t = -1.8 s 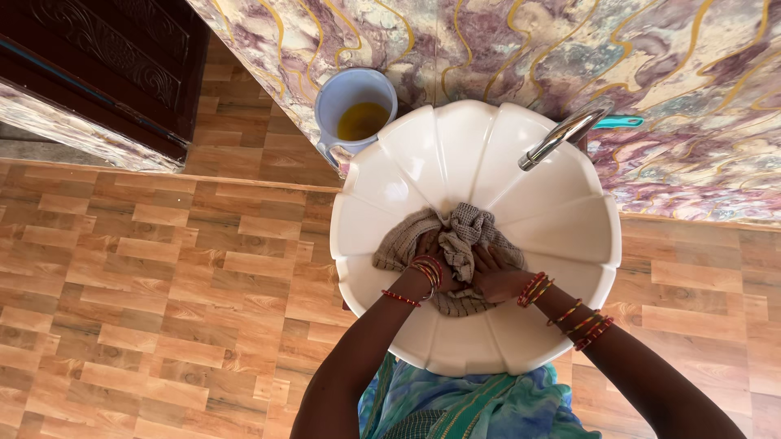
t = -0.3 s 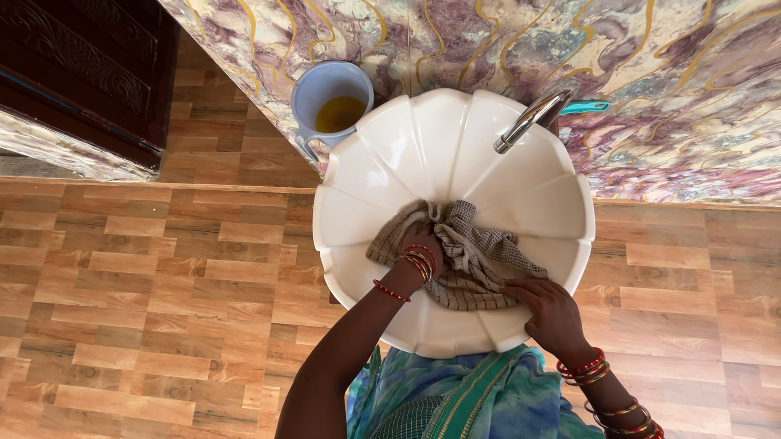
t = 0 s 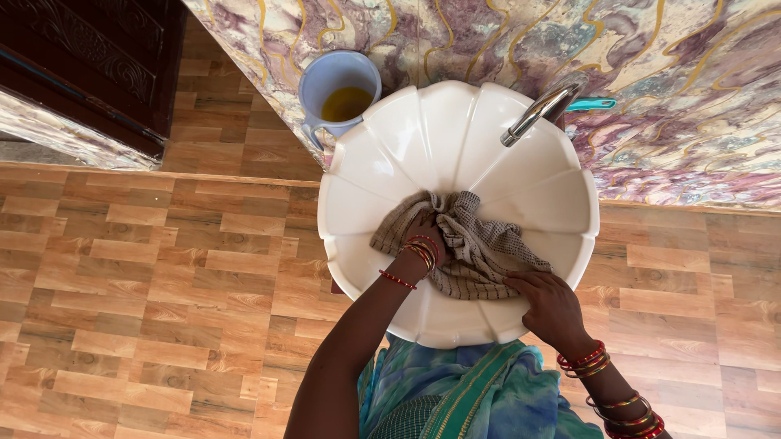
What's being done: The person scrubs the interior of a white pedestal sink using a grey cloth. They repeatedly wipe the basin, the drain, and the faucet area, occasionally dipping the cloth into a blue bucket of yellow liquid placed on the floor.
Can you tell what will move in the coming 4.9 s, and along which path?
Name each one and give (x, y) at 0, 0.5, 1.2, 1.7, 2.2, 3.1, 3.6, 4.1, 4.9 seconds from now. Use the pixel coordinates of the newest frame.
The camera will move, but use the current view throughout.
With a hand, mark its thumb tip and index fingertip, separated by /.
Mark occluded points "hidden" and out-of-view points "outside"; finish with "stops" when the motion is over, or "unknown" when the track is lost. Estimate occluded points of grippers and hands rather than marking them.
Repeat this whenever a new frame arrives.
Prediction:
grey checked cloth: (459, 244) (439, 287) (415, 246) (417, 218) (428, 185) (455, 128) (456, 142) (445, 165) (441, 236)
left hand: (452, 252)/(446, 221) (434, 312)/(439, 298) (408, 263)/(402, 235) (424, 225)/(425, 189) (435, 192)/(438, 155) (465, 135)/(459, 94) (455, 148)/(453, 109) (456, 177)/(451, 147) (448, 268)/(446, 238)
right hand: (534, 308)/(508, 280) (489, 341)/(473, 330) (458, 306)/(436, 278) (453, 270)/(442, 241) (460, 227)/(454, 205) (487, 165)/(482, 147) (481, 187)/(480, 167) (481, 217)/(473, 188) (473, 288)/(465, 261)

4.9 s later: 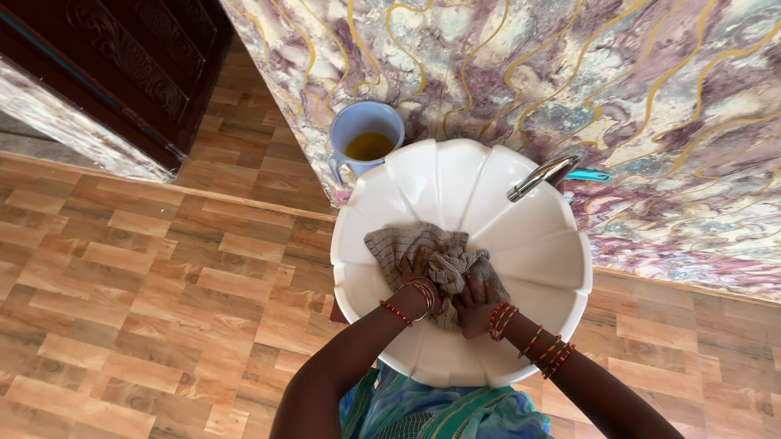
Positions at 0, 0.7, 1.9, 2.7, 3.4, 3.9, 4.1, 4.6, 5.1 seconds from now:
grey checked cloth: (437, 268) (387, 297) (406, 242) (415, 234) (402, 288) (415, 264) (415, 259) (418, 242) (421, 238)
left hand: (440, 299)/(441, 270) (379, 319)/(378, 299) (420, 264)/(417, 235) (429, 261)/(425, 226) (392, 325)/(401, 297) (422, 295)/(429, 250) (425, 289)/(431, 241) (432, 267)/(434, 219) (433, 270)/(434, 222)
right hand: (462, 322)/(457, 296) (407, 364)/(403, 353) (431, 277)/(427, 259) (438, 270)/(438, 251) (429, 340)/(418, 312) (436, 311)/(433, 292) (436, 308)/(435, 285) (439, 288)/(436, 266) (442, 283)/(441, 261)

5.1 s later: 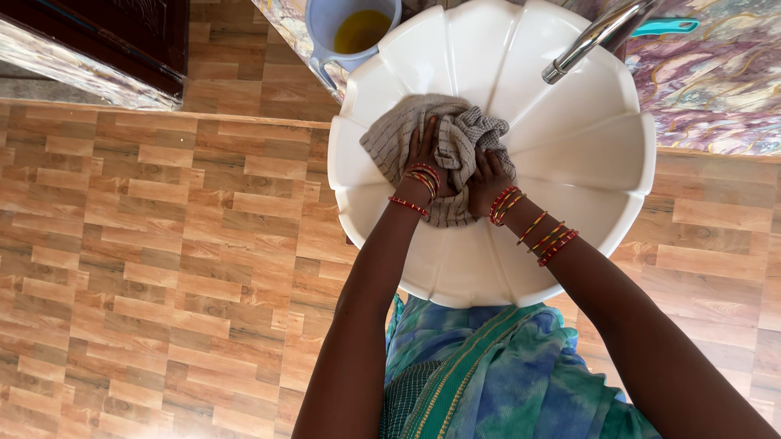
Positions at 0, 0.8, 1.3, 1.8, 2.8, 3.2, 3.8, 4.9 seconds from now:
grey checked cloth: (442, 151) (462, 242) (494, 259) (540, 248) (572, 209) (582, 189) (560, 154) (561, 244)
left hand: (459, 189)/(455, 130) (469, 287)/(477, 249) (503, 309)/(513, 266) (568, 300)/(580, 261) (620, 261)/(628, 203) (625, 219)/(624, 163) (588, 179)/(574, 147) (542, 259)/(497, 249)
right hand: (471, 199)/(468, 174) (514, 289)/(490, 266) (542, 312)/(523, 270) (598, 290)/(597, 231) (639, 231)/(626, 178) (645, 218)/(633, 161) (600, 165)/(596, 127) (619, 227)/(598, 191)

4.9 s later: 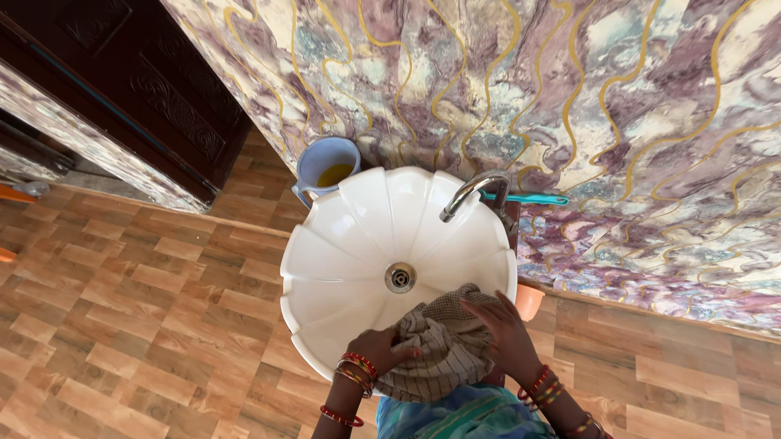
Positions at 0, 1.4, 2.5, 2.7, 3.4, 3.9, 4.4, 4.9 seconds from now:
grey checked cloth: (439, 344) (474, 317) (491, 295) (489, 305) (467, 318) (436, 324) (362, 338) (369, 327)
left hand: (421, 354)/(396, 343) (503, 355)/(479, 309) (532, 329)/(499, 282) (525, 349)/(502, 296) (475, 365)/(452, 336) (409, 366)/(404, 351) (358, 367)/(334, 339) (365, 344)/(339, 331)
right hand: (484, 337)/(463, 301) (516, 319)/(495, 284) (509, 282)/(505, 251) (503, 303)/(501, 269) (486, 341)/(476, 308) (437, 364)/(424, 320) (385, 373)/(355, 339) (385, 357)/(352, 327)

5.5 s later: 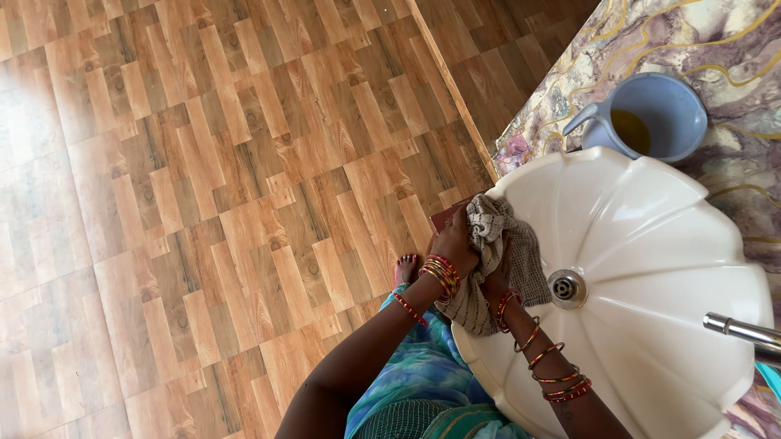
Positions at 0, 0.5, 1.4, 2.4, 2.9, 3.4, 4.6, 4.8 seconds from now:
grey checked cloth: (493, 259) (494, 239) (512, 243) (490, 303) (490, 275) (498, 255) (510, 234) (516, 229)
left hand: (476, 249)/(465, 200) (472, 221)/(470, 192) (505, 239)/(515, 212) (463, 317)/(473, 259) (455, 263)/(452, 204) (473, 229)/(482, 181) (494, 199)/(529, 149) (503, 187)/(545, 137)
right hand: (469, 265)/(487, 231) (483, 256)/(495, 232) (504, 286)/(510, 275) (472, 352)/(472, 318) (459, 303)/(468, 270) (470, 274)/(485, 247) (482, 256)/(501, 236) (482, 254)/(498, 240)

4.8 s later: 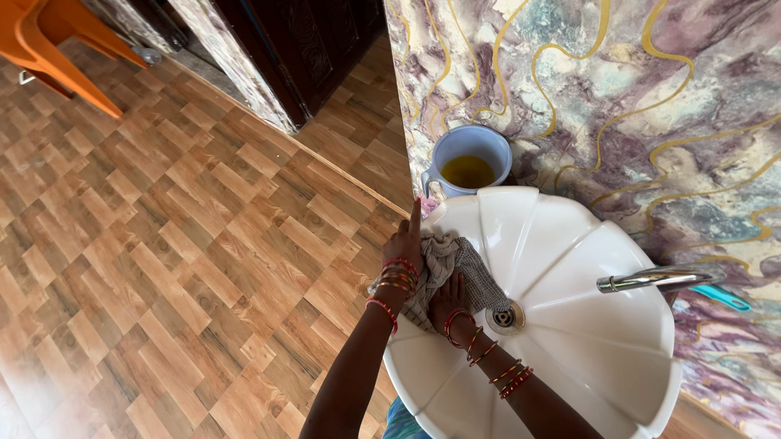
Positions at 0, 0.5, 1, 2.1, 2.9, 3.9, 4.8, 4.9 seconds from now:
grey checked cloth: (444, 273) (446, 266) (459, 276) (454, 288) (470, 267) (517, 258) (532, 291) (531, 295)
left hand: (409, 248)/(413, 197) (422, 233)/(428, 182) (443, 235)/(463, 200) (434, 262)/(452, 222) (481, 233)/(515, 202) (542, 245)/(597, 213) (544, 304)/(615, 296) (539, 310)/(610, 301)
right hand: (436, 308)/(444, 288) (431, 300)/(448, 278) (441, 310)/(459, 293) (464, 354)/(473, 316) (456, 356)/(472, 318) (449, 345)/(472, 305) (445, 325)/(465, 300) (445, 330)/(464, 305)

